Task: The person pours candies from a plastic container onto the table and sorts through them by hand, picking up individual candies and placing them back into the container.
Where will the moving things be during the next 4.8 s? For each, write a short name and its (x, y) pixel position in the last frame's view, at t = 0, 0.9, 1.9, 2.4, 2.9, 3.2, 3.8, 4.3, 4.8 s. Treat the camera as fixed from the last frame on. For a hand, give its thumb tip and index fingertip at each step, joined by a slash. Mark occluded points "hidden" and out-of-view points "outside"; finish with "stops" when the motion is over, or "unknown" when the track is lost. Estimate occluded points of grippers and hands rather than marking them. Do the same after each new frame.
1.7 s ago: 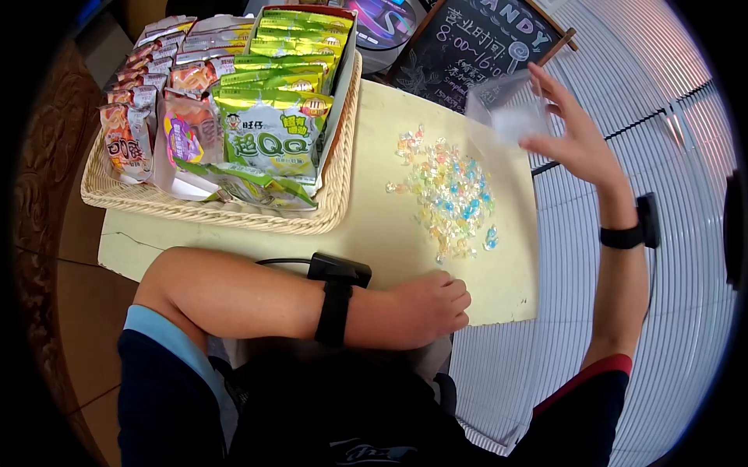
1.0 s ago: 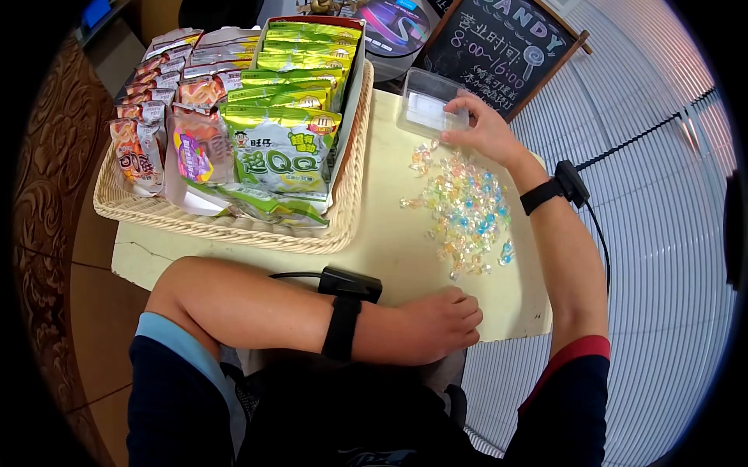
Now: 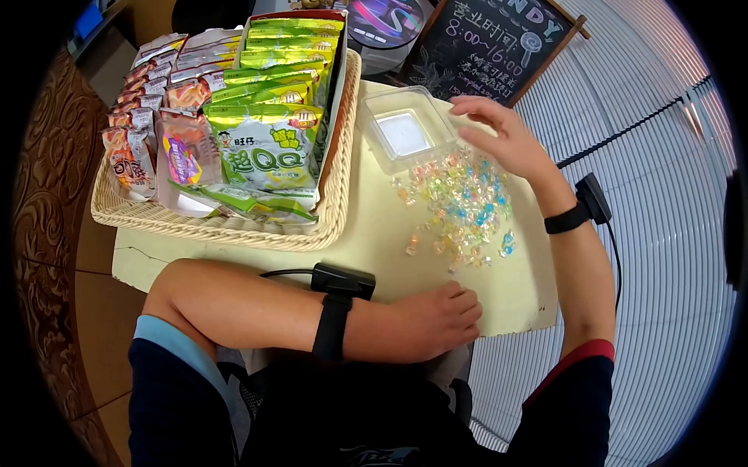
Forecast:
clear plastic container: (406, 128) (406, 128) (406, 128) (406, 128) (447, 152) (402, 273) (417, 274) (444, 202) (451, 208)
pile of colorful wrapped candies: (459, 207) (473, 209) (488, 209) (517, 215) stops
left hand: (446, 336)/(464, 321) (443, 338)/(466, 319) (446, 336)/(461, 319) (446, 333)/(464, 317) (443, 339)/(462, 317) (434, 343)/(463, 310) (430, 374)/(456, 343) (425, 370)/(453, 345) (436, 357)/(467, 329)
right hand: (460, 128)/(452, 111) (471, 217)/(466, 168) (497, 191)/(501, 155) (452, 163)/(453, 131) (500, 185)/(502, 178) (465, 271)/(468, 261) (477, 284)/(485, 277) (488, 221)/(490, 203) (457, 147)/(447, 126)

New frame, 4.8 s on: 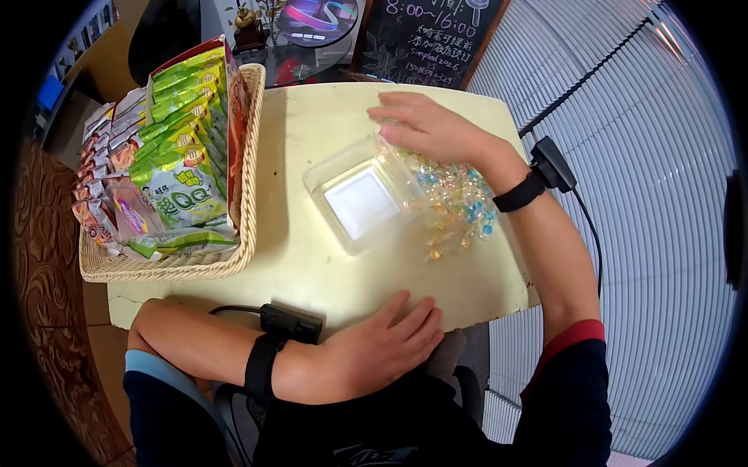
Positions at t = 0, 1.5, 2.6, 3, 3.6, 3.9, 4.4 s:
right hand: (385, 129)/(375, 109) (457, 176)/(448, 160) (447, 171)/(443, 159) (450, 169)/(451, 160) (456, 164)/(445, 150) (465, 146)/(464, 133) (472, 151)/(473, 144)

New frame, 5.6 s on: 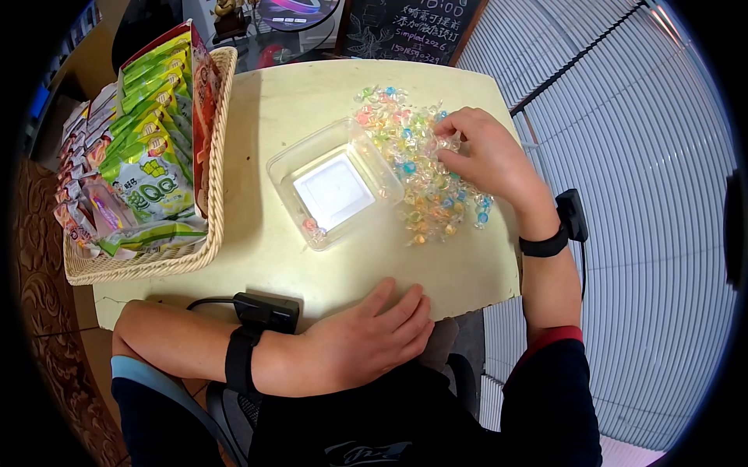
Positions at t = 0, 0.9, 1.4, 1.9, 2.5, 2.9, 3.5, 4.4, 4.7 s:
pink wrapped candy: hidden hidden hidden hidden (448, 131) (327, 236) stops
pink wrapped candy: hidden hidden hidden hidden hidden hidden hidden (369, 174) (349, 216)
right hand: (443, 149)/(442, 131) (448, 138)/(441, 128) (440, 145)/(438, 134) (443, 146)/(437, 131) (447, 144)/(453, 134) (444, 160)/(435, 144) (441, 152)/(435, 139) (401, 156)/(396, 139) (459, 129)/(461, 124)

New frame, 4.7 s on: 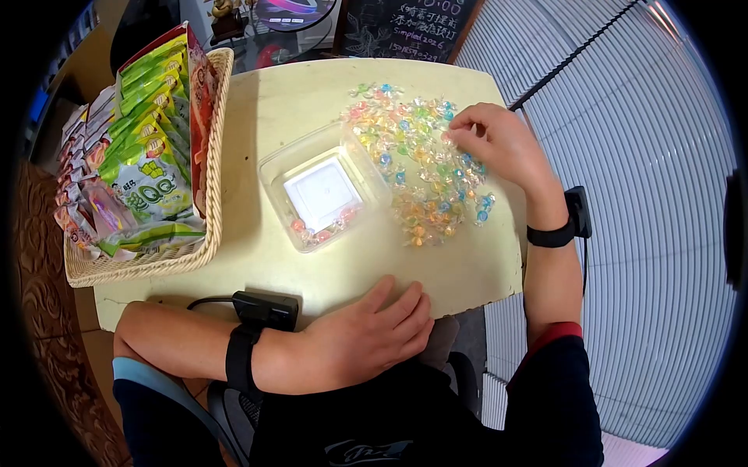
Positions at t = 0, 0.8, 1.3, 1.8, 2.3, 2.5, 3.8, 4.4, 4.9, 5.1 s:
pile of colorful wrapped candies: (422, 163) (422, 163) (422, 163) (411, 171) (422, 171) (412, 178) stops
right hand: (456, 126)/(458, 121) (396, 158)/(394, 134) (389, 96)/(379, 81) (384, 130)/(379, 97) (402, 165)/(381, 138) (430, 118)/(422, 104) (400, 119)/(384, 105) (426, 131)/(414, 117) (415, 122)/(418, 118) (398, 129)/(396, 114)

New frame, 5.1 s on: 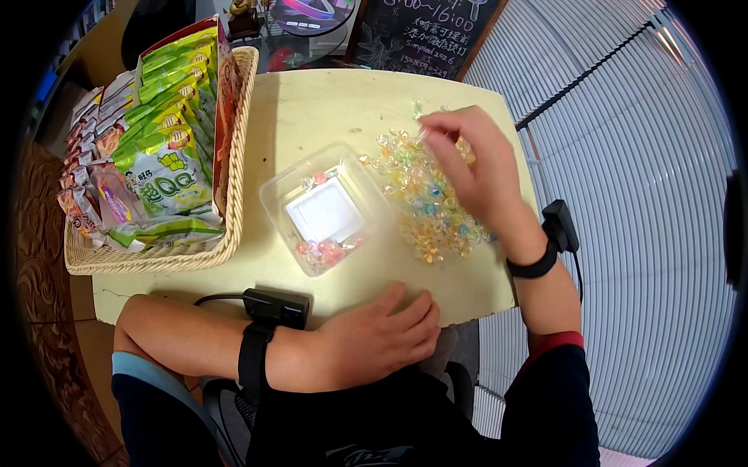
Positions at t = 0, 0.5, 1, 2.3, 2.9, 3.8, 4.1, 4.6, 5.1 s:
right hand: (421, 144)/(420, 130) (478, 132)/(473, 121) (461, 154)/(455, 138) (457, 147)/(456, 141) (392, 196)/(390, 180) (460, 185)/(458, 172) (491, 168)/(493, 159) (481, 173)/(481, 163) (477, 145)/(476, 137)

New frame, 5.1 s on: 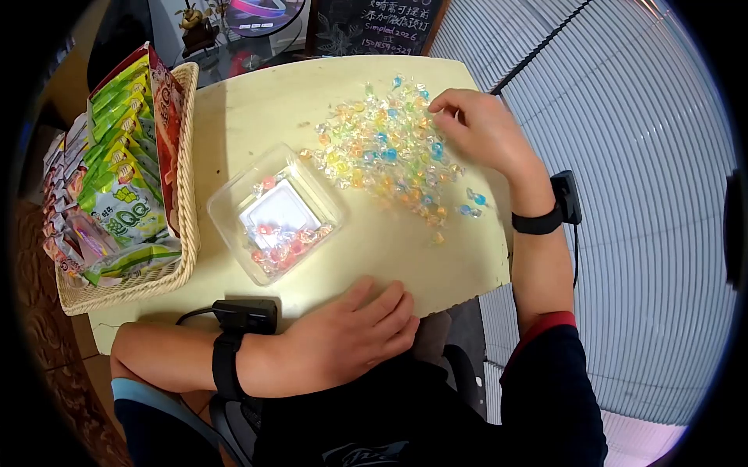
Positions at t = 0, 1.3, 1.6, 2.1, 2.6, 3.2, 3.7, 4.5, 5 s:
right hand: (435, 119)/(434, 110) (442, 132)/(437, 127) (444, 118)/(439, 105) (387, 125)/(379, 96) (351, 160)/(332, 134) (401, 190)/(370, 154) (448, 271)/(438, 250) (437, 95)/(437, 91) (413, 137)/(409, 123)

